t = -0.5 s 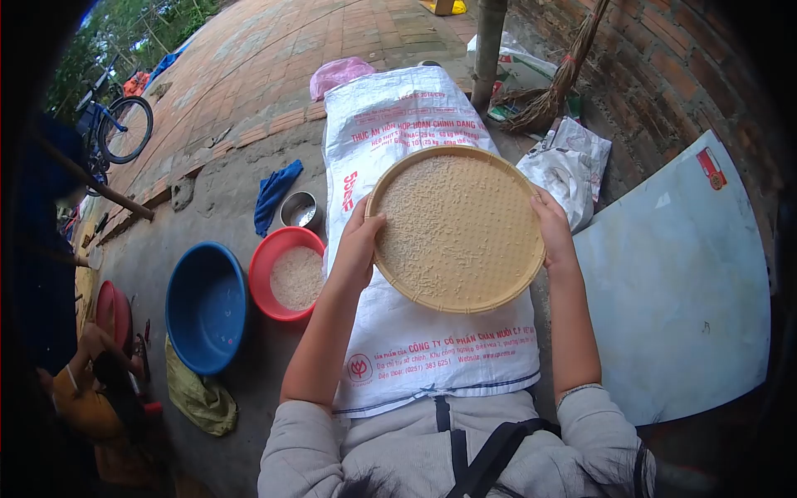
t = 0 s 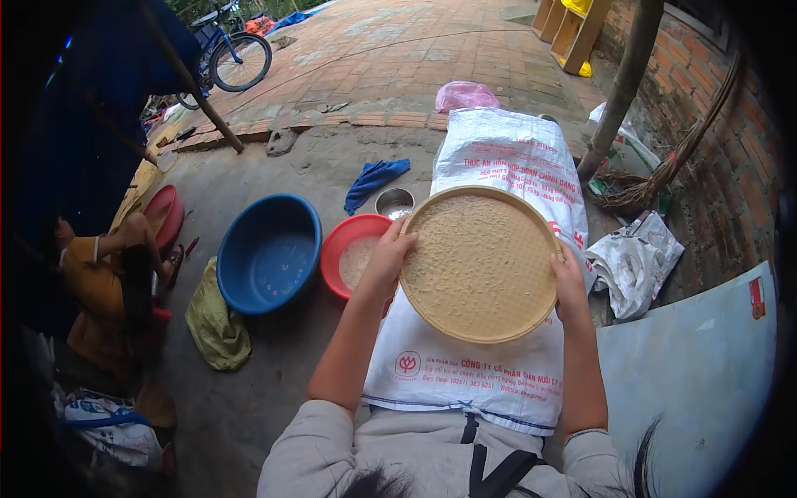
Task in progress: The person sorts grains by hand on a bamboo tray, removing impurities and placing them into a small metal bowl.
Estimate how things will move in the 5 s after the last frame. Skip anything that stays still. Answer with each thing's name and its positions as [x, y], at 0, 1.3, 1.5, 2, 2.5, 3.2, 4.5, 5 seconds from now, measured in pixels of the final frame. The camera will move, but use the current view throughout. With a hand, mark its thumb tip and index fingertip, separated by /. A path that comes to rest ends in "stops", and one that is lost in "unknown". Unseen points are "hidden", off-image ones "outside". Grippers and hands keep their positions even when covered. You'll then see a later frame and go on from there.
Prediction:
round woven bamboo tray: [479, 264] [472, 273] [487, 284] [484, 273] [493, 284] stops
left hand: [416, 237]/[420, 219] [399, 247]/[404, 233] [412, 260]/[412, 243] [413, 237]/[409, 224] [467, 231]/[487, 230] [470, 242]/[489, 244] [472, 246]/[484, 242] [474, 247]/[494, 247]
right hand: [551, 253]/[547, 237] [548, 260]/[545, 242] [560, 269]/[557, 250] [507, 264]/[503, 252] [485, 248]/[481, 238] [525, 252]/[523, 246] [534, 288]/[535, 277] [499, 269]/[493, 255]

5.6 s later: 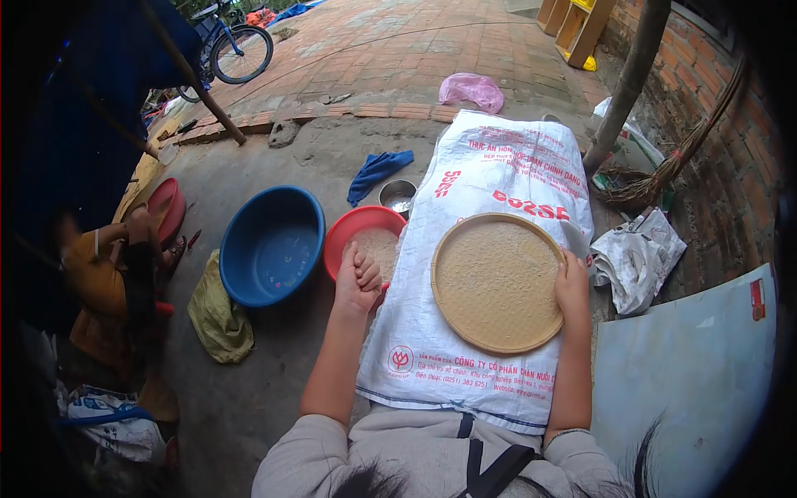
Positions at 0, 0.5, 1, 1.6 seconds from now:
round woven bamboo tray: [499, 284] [505, 292] [508, 291] [452, 259]
left hand: [357, 244]/[359, 257] [389, 220]/[395, 215] [437, 235]/[444, 239] [403, 221]/[410, 209]
right hand: [561, 264]/[564, 249] [565, 276]/[565, 262] [567, 272]/[566, 264] [538, 245]/[538, 229]

